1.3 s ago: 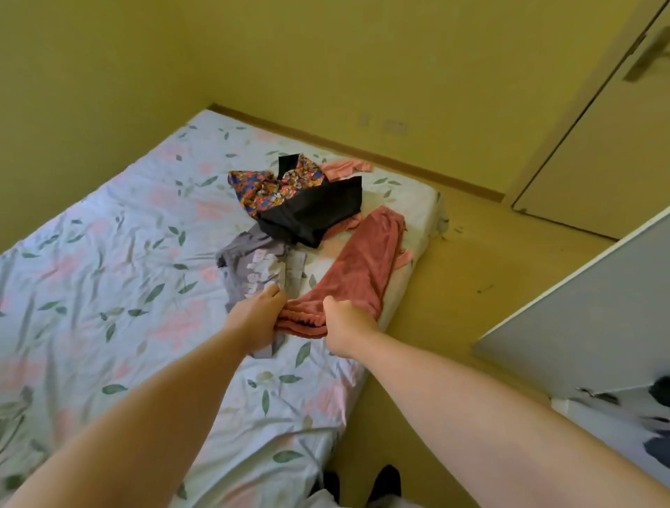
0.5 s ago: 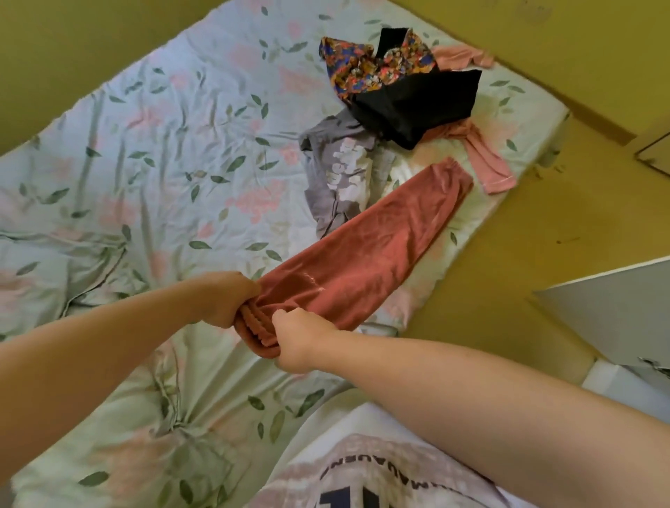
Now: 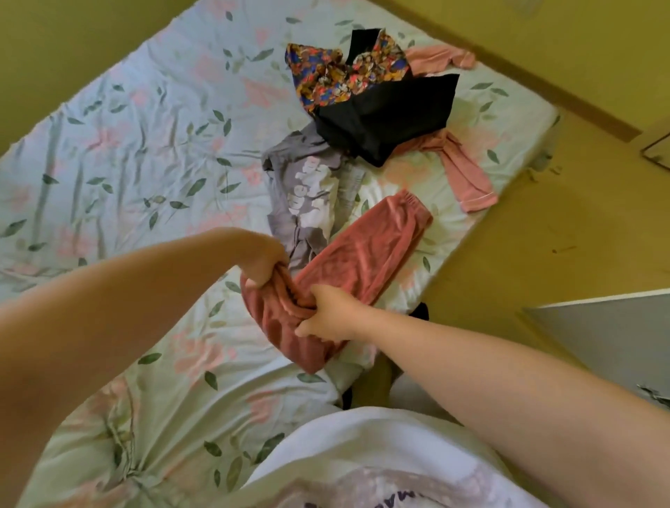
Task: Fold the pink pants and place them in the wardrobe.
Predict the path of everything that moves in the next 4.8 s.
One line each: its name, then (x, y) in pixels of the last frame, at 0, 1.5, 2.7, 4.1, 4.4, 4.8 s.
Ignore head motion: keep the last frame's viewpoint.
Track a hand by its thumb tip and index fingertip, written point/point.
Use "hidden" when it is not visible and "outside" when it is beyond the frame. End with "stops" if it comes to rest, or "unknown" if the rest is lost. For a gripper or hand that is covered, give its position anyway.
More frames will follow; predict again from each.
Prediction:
pink velvet pants: (340, 274) (383, 225) (384, 227) (562, 241) outside hidden
left hand: (258, 277)/(270, 279) (399, 251)/(380, 216) (361, 218)/(353, 233) (586, 212)/(542, 205) outside unknown
right hand: (298, 330)/(305, 315) (415, 205)/(412, 204) (363, 257)/(368, 234) (562, 263)/(524, 262) outside unknown

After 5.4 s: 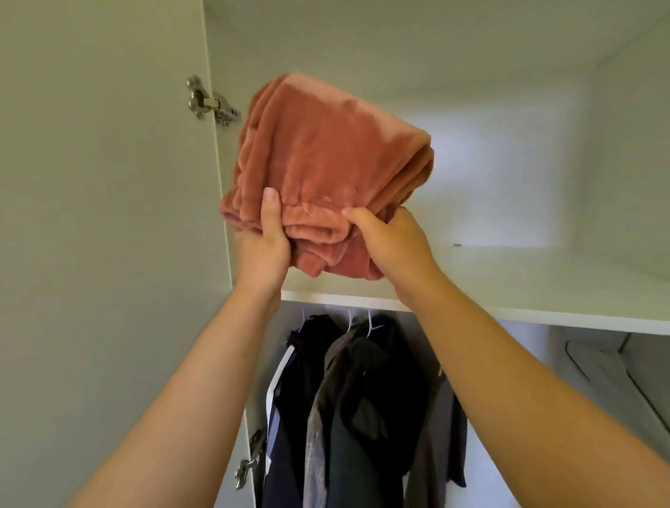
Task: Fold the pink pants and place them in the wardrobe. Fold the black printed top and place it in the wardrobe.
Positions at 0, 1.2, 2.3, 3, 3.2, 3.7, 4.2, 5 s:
pink velvet pants: (325, 170) (340, 228) (342, 223) (336, 239) (336, 239) hidden hidden hidden
left hand: (271, 182)/(277, 184) (326, 252)/(333, 223) (327, 247)/(335, 216) (261, 268)/(260, 300) (201, 399)/(203, 453) unknown
right hand: (344, 207)/(362, 207) (331, 244)/(345, 236) (343, 245)/(351, 225) (301, 260)/(313, 284) (254, 366)/(275, 397) unknown

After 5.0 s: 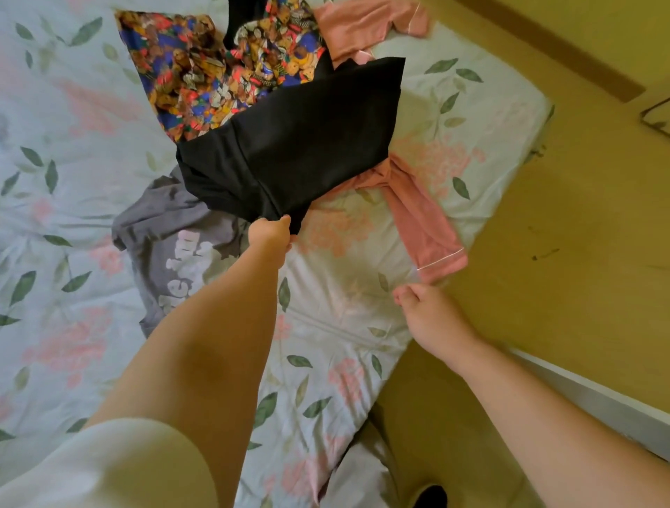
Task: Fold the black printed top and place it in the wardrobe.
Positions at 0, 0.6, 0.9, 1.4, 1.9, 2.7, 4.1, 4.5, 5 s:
black top with colorful bear print: (267, 120) (107, 93) hidden hidden hidden hidden hidden hidden hidden
left hand: (286, 215)/(270, 220) (52, 72)/(101, 183) unknown
right hand: (403, 285)/(392, 290) (359, 296)/(361, 272) unknown

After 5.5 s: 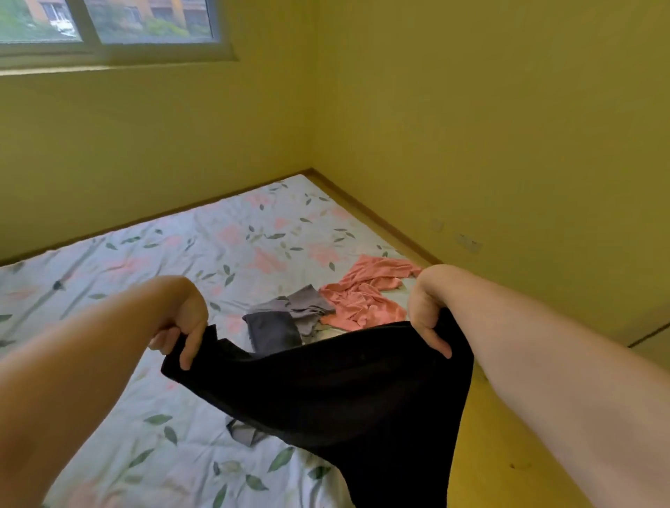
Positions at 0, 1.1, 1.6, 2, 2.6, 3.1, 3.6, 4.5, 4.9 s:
black top with colorful bear print: hidden (26, 405) (110, 468) (125, 487) (138, 472) (149, 429) (149, 411) (165, 395) (172, 379)

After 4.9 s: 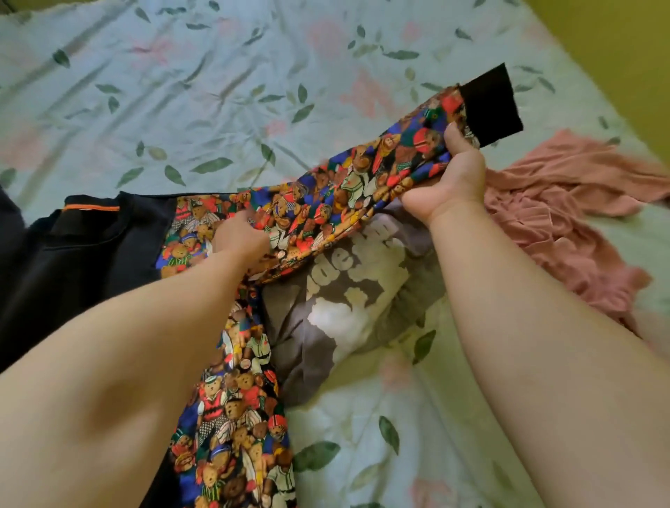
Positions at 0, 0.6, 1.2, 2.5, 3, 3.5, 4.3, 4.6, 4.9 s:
black top with colorful bear print: (141, 267) (115, 328) outside (15, 419) outside outside (35, 412) (40, 427) (18, 412)
left hand: (263, 231)/(253, 217) (225, 279)/(209, 260) (17, 425)/outside outside unknown
right hand: (436, 120)/(408, 129) (415, 94)/(407, 111) outside (36, 395)/(45, 383) unknown

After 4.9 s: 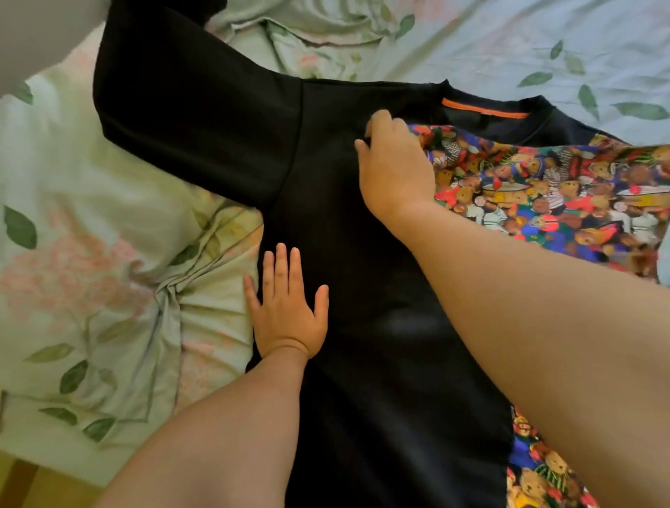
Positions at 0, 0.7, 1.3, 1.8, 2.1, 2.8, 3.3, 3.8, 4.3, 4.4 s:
black top with colorful bear print: (398, 283) (404, 301) (427, 309) (431, 302) (426, 290) (411, 300) (394, 308) (394, 308) (410, 309) (405, 312)
left hand: (318, 286)/(288, 251) (318, 287)/(288, 252) (514, 225)/(507, 185) (644, 151)/(608, 157) (636, 147)/(622, 172) outside/(642, 158) (407, 236)/(388, 214) (365, 258)/(345, 221) (222, 162)/(212, 187) (200, 142)/(188, 164)
right hand: (361, 136)/(372, 123) (367, 215)/(372, 180) (585, 316)/(610, 274) (634, 284)/(614, 289) (625, 293)/(629, 300) (644, 300)/(616, 296) (534, 276)/(533, 289) (417, 286)/(443, 284) (412, 290)/(440, 288) (412, 290)/(438, 287)

